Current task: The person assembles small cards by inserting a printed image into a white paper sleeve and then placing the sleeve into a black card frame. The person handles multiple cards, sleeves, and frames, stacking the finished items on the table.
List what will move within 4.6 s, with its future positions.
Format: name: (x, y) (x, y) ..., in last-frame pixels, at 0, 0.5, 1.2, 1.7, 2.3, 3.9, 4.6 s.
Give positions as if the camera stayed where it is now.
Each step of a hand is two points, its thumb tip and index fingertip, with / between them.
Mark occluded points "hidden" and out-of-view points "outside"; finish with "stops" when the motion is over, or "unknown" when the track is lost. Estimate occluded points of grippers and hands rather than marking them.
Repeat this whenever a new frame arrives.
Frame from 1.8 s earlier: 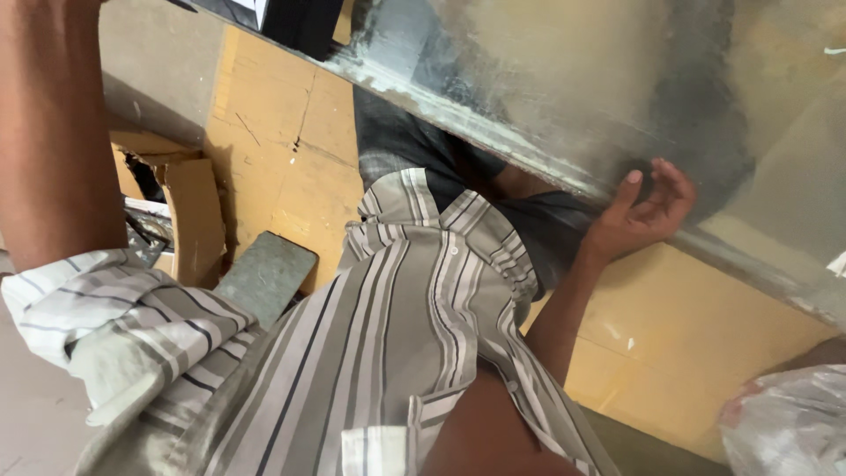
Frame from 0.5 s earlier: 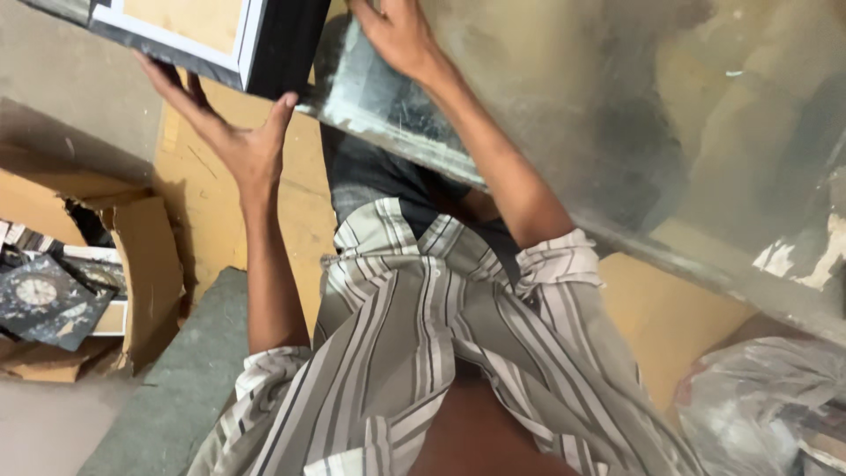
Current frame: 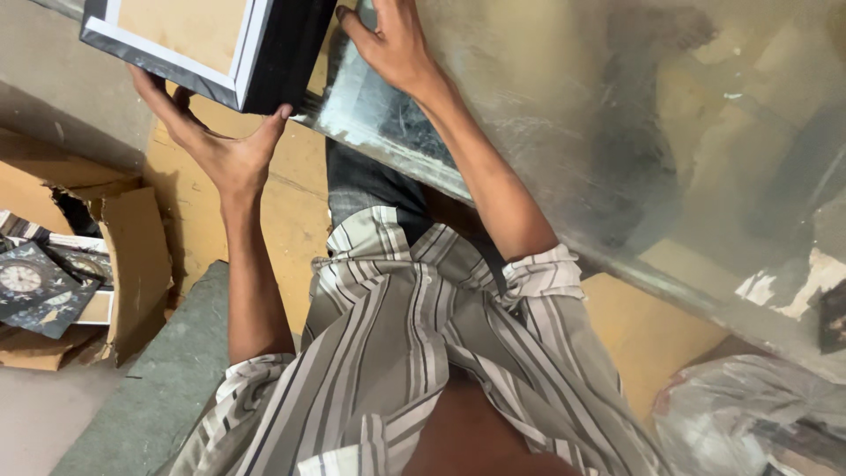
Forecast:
stack of black-edged card frames: (209, 46) outside stops
left hand: (283, 116)/(144, 80) (254, 124)/(114, 99) (417, 98)/(403, 51) (448, 115)/(449, 90) outside outside outside
right hand: (342, 13)/outside (372, 40)/(379, 4) (622, 172)/(697, 210) (626, 172)/(694, 187) (662, 38)/(733, 9) unknown

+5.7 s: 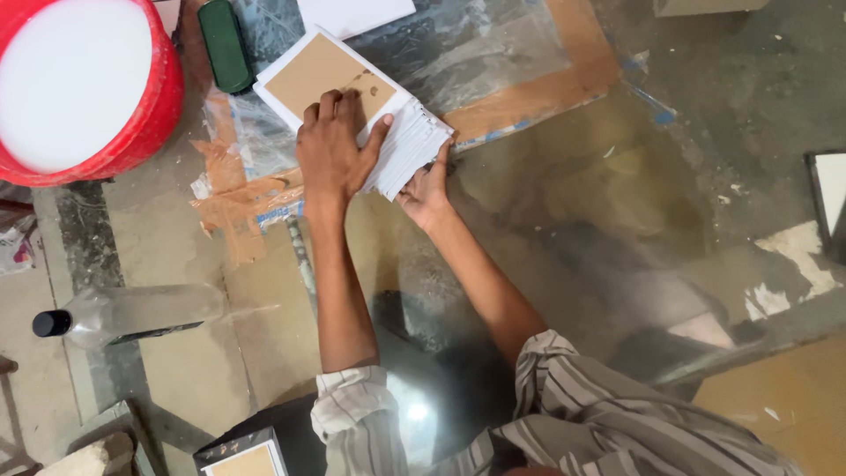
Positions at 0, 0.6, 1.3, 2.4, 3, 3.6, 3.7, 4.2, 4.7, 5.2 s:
stack of floral printed sheets: (354, 112) (372, 101) (468, 112) (573, 181) (619, 225) (589, 224) (584, 224) (597, 219) (619, 216) (634, 223)
white-backed clock-print sheet: hidden hidden hidden hidden (533, 243) (519, 241) (517, 240) (509, 218) (511, 212) (504, 218)
brown cardboard piece: (328, 85) (298, 95) (373, 109) (518, 194) (525, 278) stops
left hand: (384, 114)/(350, 94) (397, 128)/(339, 93) (439, 135)/(412, 106) (563, 222)/(548, 154) (402, 234)/(398, 210) (506, 220)/(495, 200) (496, 215)/(493, 200) (482, 197)/(468, 185) (487, 195)/(475, 197) (491, 210)/(472, 198)
right hand: (450, 144)/(395, 153) (464, 157)/(390, 146) (493, 157)/(445, 147) (598, 248)/(571, 218) (561, 225)/(609, 192) unknown

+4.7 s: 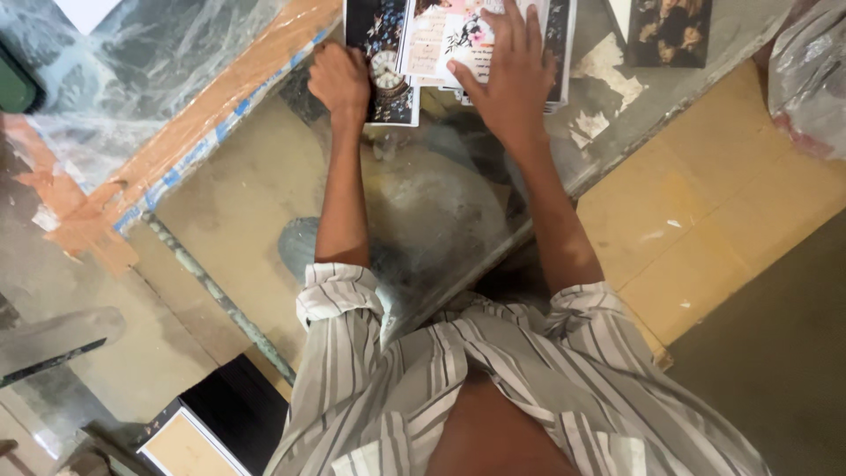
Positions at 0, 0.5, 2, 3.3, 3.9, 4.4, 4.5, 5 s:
stack of floral printed sheets: (473, 44) (481, 45) (309, 90) (309, 99) stops
white-backed clock-print sheet: (383, 63) (380, 73) hidden (412, 30) (404, 104) (405, 201) (421, 195) (233, 160)
left hand: (350, 48)/(337, 55) (364, 66)/(335, 58) (273, 68)/(284, 54) (371, 322)/(355, 305) (367, 310)/(356, 295) (401, 217)/(379, 174) (412, 212)/(413, 186) (215, 172)/(211, 141)
right hand: (450, 63)/(487, 16) (453, 66)/(493, 18) (347, 88)/(358, 37) (367, 38)/(382, 20) (431, 91)/(428, 79) (426, 184)/(421, 170) (439, 188)/(434, 165) (438, 183)/(430, 100)

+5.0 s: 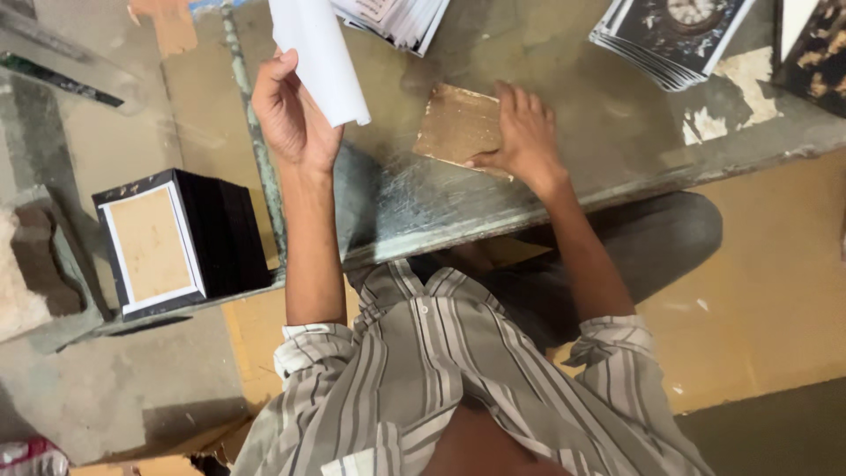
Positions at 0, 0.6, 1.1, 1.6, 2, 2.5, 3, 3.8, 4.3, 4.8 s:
white-backed clock-print sheet: (320, 56) (334, 89) (335, 75) (339, 75) (341, 75) (364, 83) (462, 128) (456, 146) (451, 144) (432, 208)
brown cardboard piece: (467, 130) (477, 103) (508, 68) (505, 65) (505, 70) (521, 81) (544, 158) (525, 171) (523, 152) (460, 151)
left hand: (287, 58)/(297, 25) (318, 120)/(321, 116) (302, 112)/(321, 64) (307, 109)/(321, 74) (311, 110)/(327, 74) (343, 115)/(362, 73) (443, 159)/(435, 83) (419, 150)/(412, 138) (416, 157)/(426, 120) (431, 162)/(437, 113)
right hand: (470, 170)/(500, 89) (491, 111)/(502, 84) (522, 75)/(507, 68) (520, 80)/(510, 79) (519, 82)/(509, 82) (525, 95)/(510, 87) (536, 150)/(519, 144) (523, 174)/(509, 153) (519, 153)/(508, 138) (486, 149)/(488, 118)

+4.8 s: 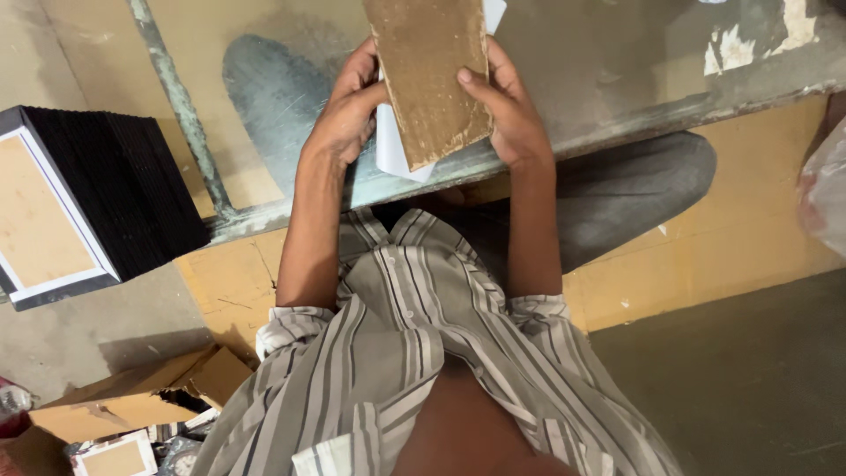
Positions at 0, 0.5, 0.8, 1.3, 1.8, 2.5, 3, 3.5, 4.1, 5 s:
white-backed clock-print sheet: (397, 148) (379, 111) (377, 106) (396, 74) (409, 125) (408, 102) (407, 110) (407, 101) (393, 100) (383, 97)
brown cardboard piece: (431, 73) (429, 71) (438, 73) (544, 77) (581, 60) stops
left hand: (396, 90)/(403, 21) (365, 86)/(368, 7) (376, 67)/(378, 14) (357, 38)/(348, 9) (392, 102)/(414, 65) (342, 117)/(339, 81) (341, 131)/(332, 67) (337, 136)/(320, 76) (331, 130)/(318, 71) (349, 141)/(304, 50)
right hand: (464, 74)/(467, 30) (463, 67)/(476, 27) (473, 66)/(485, 28) (563, 65)/(604, 46) (455, 113)/(441, 81) (470, 91)/(470, 64) (460, 105)/(461, 85) (470, 119)/(479, 67) (455, 111)/(468, 55) (443, 108)/(460, 47)

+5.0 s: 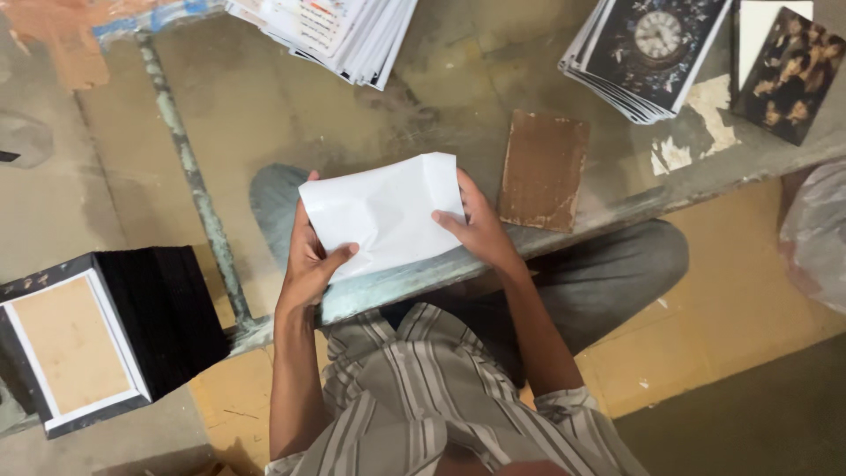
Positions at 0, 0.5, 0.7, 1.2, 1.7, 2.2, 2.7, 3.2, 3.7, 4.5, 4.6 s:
left hand: (356, 248)/(320, 182) (339, 228)/(318, 189) (343, 213)/(320, 192) (343, 213)/(290, 186) (350, 210)/(302, 188) (351, 264)/(313, 238) (352, 270)/(321, 251) (353, 209)/(336, 170) (352, 178)/(340, 173) (356, 183)/(350, 167) (353, 183)/(351, 164)
right hand: (433, 216)/(443, 169) (423, 207)/(438, 160) (405, 210)/(441, 161) (401, 215)/(431, 160) (412, 218)/(395, 188) (401, 232)/(380, 194) (405, 231)/(382, 188) (403, 230)/(379, 189) (392, 228)/(370, 183) (391, 231)/(385, 147) (391, 230)/(384, 150)

